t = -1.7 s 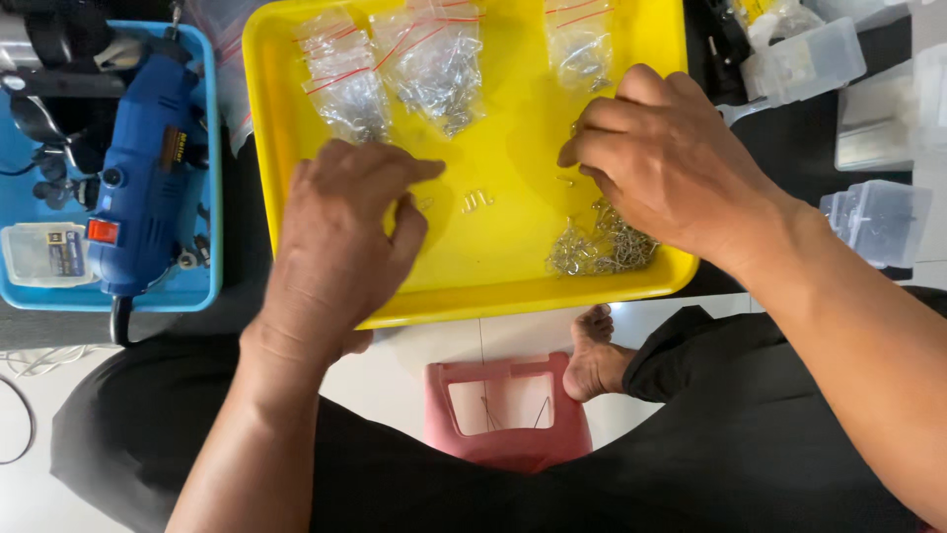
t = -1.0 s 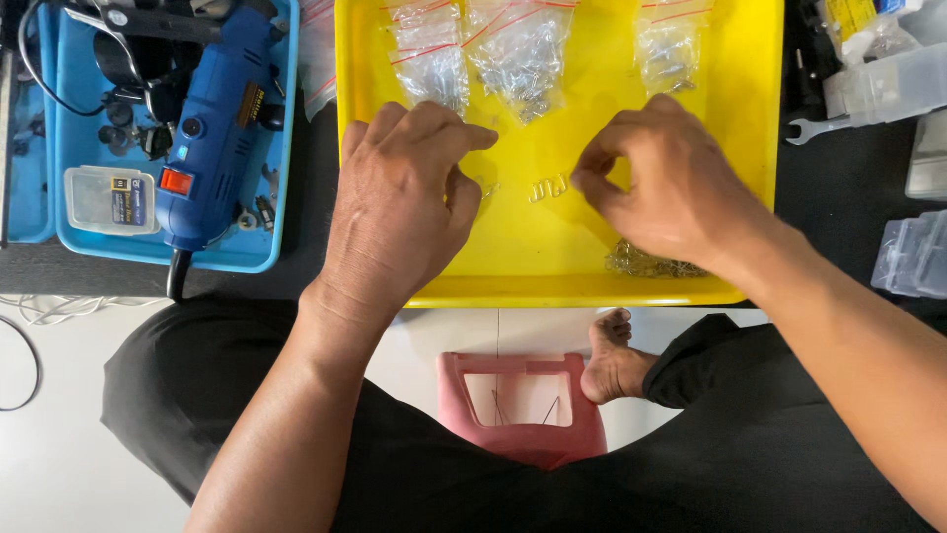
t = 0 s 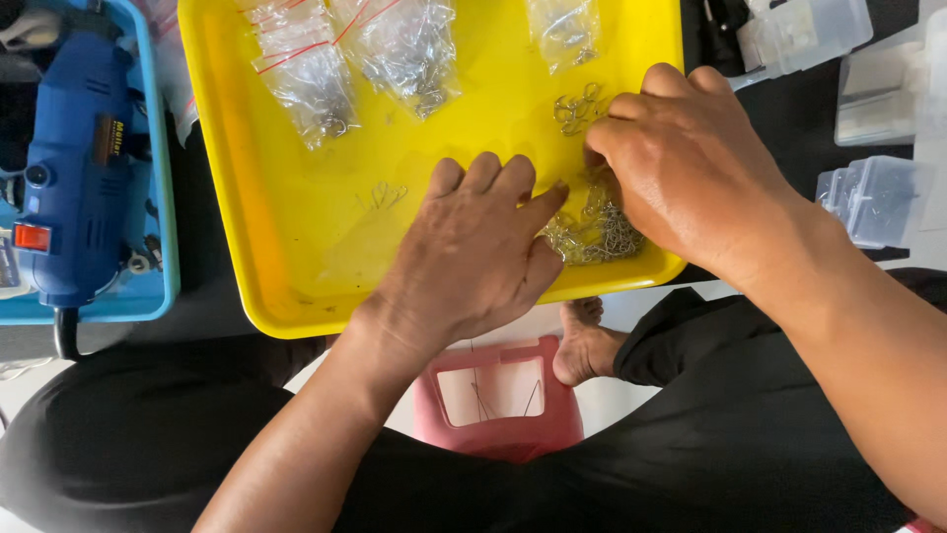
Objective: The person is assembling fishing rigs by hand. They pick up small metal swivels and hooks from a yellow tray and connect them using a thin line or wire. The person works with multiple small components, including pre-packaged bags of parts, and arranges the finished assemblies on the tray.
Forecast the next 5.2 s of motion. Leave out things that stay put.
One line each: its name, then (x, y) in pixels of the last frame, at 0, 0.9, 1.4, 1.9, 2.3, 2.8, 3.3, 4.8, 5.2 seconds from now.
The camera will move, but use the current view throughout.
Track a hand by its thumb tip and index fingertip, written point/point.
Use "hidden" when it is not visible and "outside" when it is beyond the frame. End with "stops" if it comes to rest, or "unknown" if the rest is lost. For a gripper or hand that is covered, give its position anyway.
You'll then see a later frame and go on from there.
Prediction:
small silver fishing hook: hidden hidden (499, 226) (402, 259) stops
small silver fishing hook: hidden hidden hidden (457, 255) (446, 250) (425, 255) stops
small silver fishing hook: hidden hidden hidden hidden hidden hidden hidden (541, 190) (521, 186)
left hand: (545, 241)/(559, 193) (515, 227)/(531, 170) (462, 247)/(496, 222) (376, 258)/(402, 236) (424, 238)/(419, 248) (388, 238)/(382, 217) (473, 260)/(496, 233) (510, 196)/(521, 172) (527, 194)/(525, 192)
right hand: (622, 160)/(610, 161) (566, 172)/(583, 170) (553, 191)/(563, 186) (494, 231)/(488, 221) (457, 254)/(457, 249) (486, 192)/(478, 177) (565, 202)/(579, 176) (581, 169)/(597, 167) (588, 171)/(590, 166)

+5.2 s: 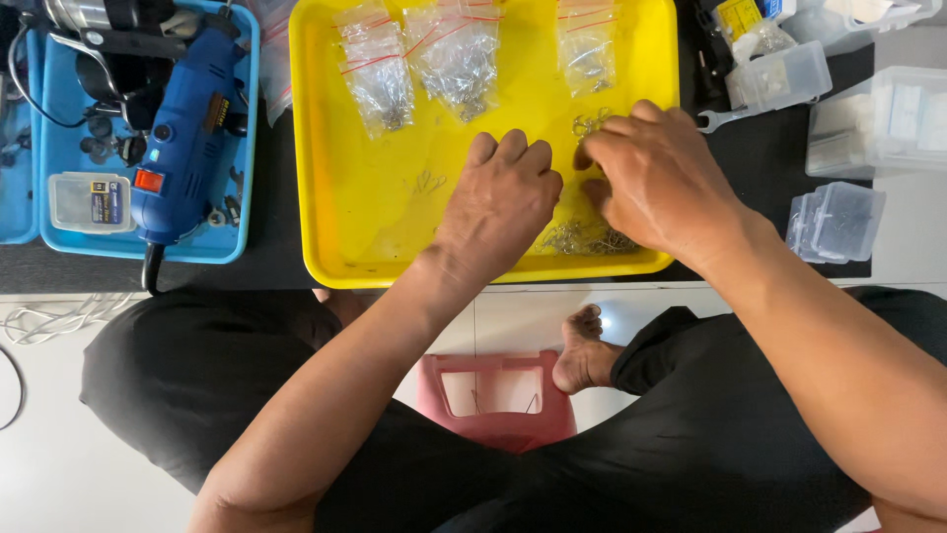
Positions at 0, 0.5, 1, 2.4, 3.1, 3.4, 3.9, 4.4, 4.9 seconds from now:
small silver fishing hook: (539, 187) (518, 180) (497, 174) (503, 172) hidden hidden hidden hidden hidden
left hand: (543, 197)/(542, 194) (558, 188)/(539, 185) (487, 160)/(487, 158) (389, 178)/(397, 143) (421, 196)/(428, 173) (418, 200)/(429, 177) (528, 248)/(531, 236) (532, 234)/(539, 225) (510, 213)/(505, 219)
right hand: (596, 180)/(598, 176) (602, 184)/(587, 177) (590, 166)/(592, 163) (564, 181)/(560, 178) (486, 220)/(486, 221) (505, 206)/(502, 203) (566, 203)/(565, 209) (589, 215)/(589, 208) (590, 196)/(597, 204)

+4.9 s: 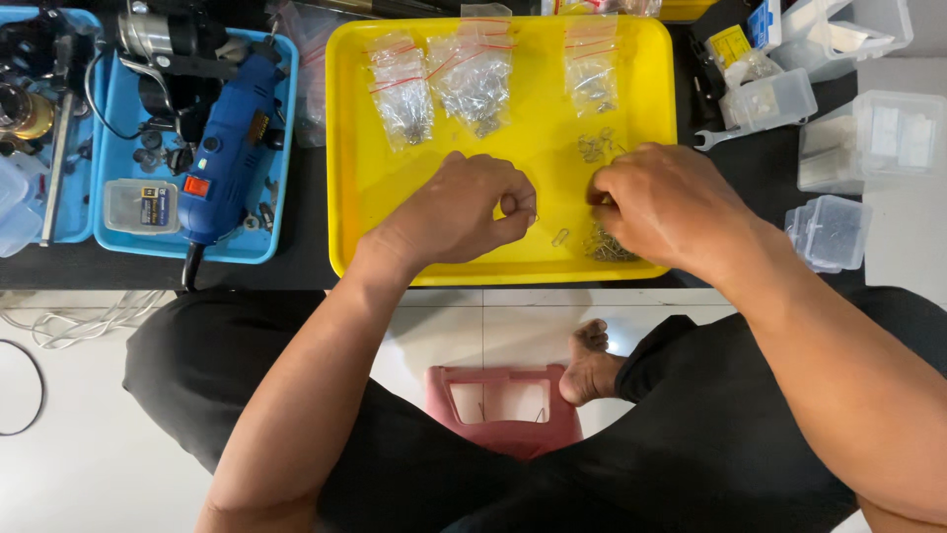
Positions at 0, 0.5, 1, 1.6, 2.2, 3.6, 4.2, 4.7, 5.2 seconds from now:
small silver fishing hook: (534, 221) (533, 218) (500, 244) (485, 241) (460, 240) hidden hidden hidden hidden
left hand: (526, 218)/(522, 224) (520, 218)/(527, 224) (459, 216)/(476, 216) (470, 234)/(469, 228) (448, 235)/(438, 228) (515, 239)/(521, 243) (444, 195)/(468, 196) (553, 251)/(572, 244) (556, 231)/(570, 230)
right hand: (600, 204)/(606, 211) (538, 217)/(542, 226) (506, 238)/(509, 246) (501, 236)/(517, 242) (469, 241)/(487, 248) (569, 221)/(598, 219) (507, 238)/(531, 226) (618, 218)/(620, 190) (637, 204)/(621, 193)

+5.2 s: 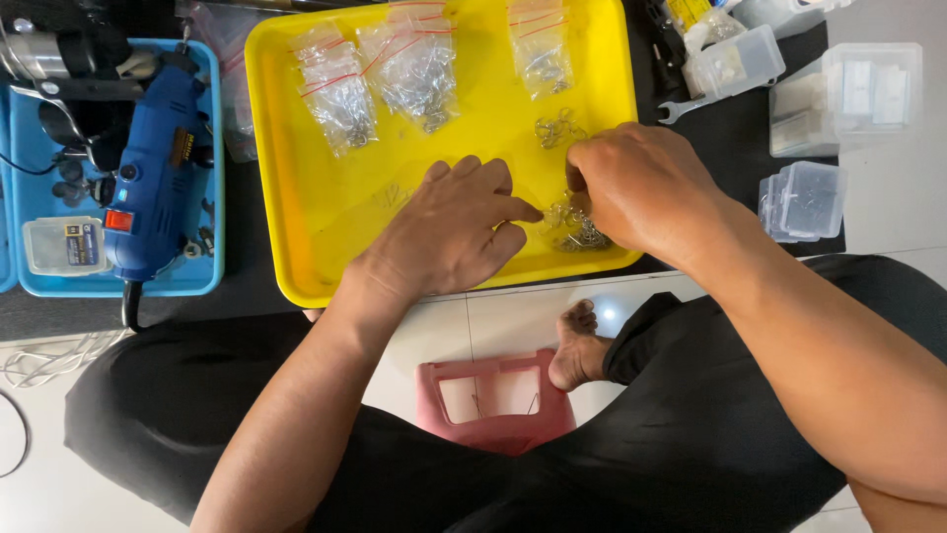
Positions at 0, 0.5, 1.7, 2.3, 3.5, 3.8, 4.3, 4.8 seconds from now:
small silver fishing hook: hidden hidden (509, 174) (389, 165) stops
left hand: (514, 230)/(532, 225) (495, 251)/(510, 240) (315, 149)/(351, 125) (281, 123)/(312, 117) (511, 236)/(534, 220) (505, 214)/(527, 194) (512, 213)/(529, 193) (501, 202)/(525, 184)
right hand: (601, 190)/(584, 179) (574, 183)/(581, 194) (519, 169)/(517, 165) (389, 155)/(393, 158) (586, 187)/(573, 179) (594, 203)/(593, 194) (585, 187)/(583, 180) (565, 187)/(569, 183)

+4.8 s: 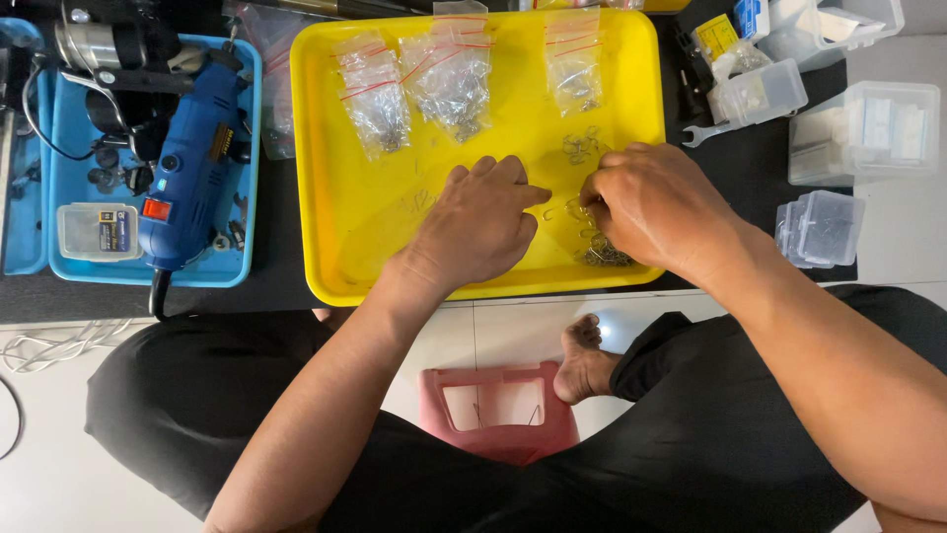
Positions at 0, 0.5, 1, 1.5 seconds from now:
left hand: (526, 214)/(548, 198) (522, 228)/(546, 221) (518, 238)/(532, 217) (488, 250)/(514, 213)
right hand: (587, 202)/(591, 200) (576, 211)/(575, 202) (560, 212)/(548, 202) (557, 219)/(538, 211)

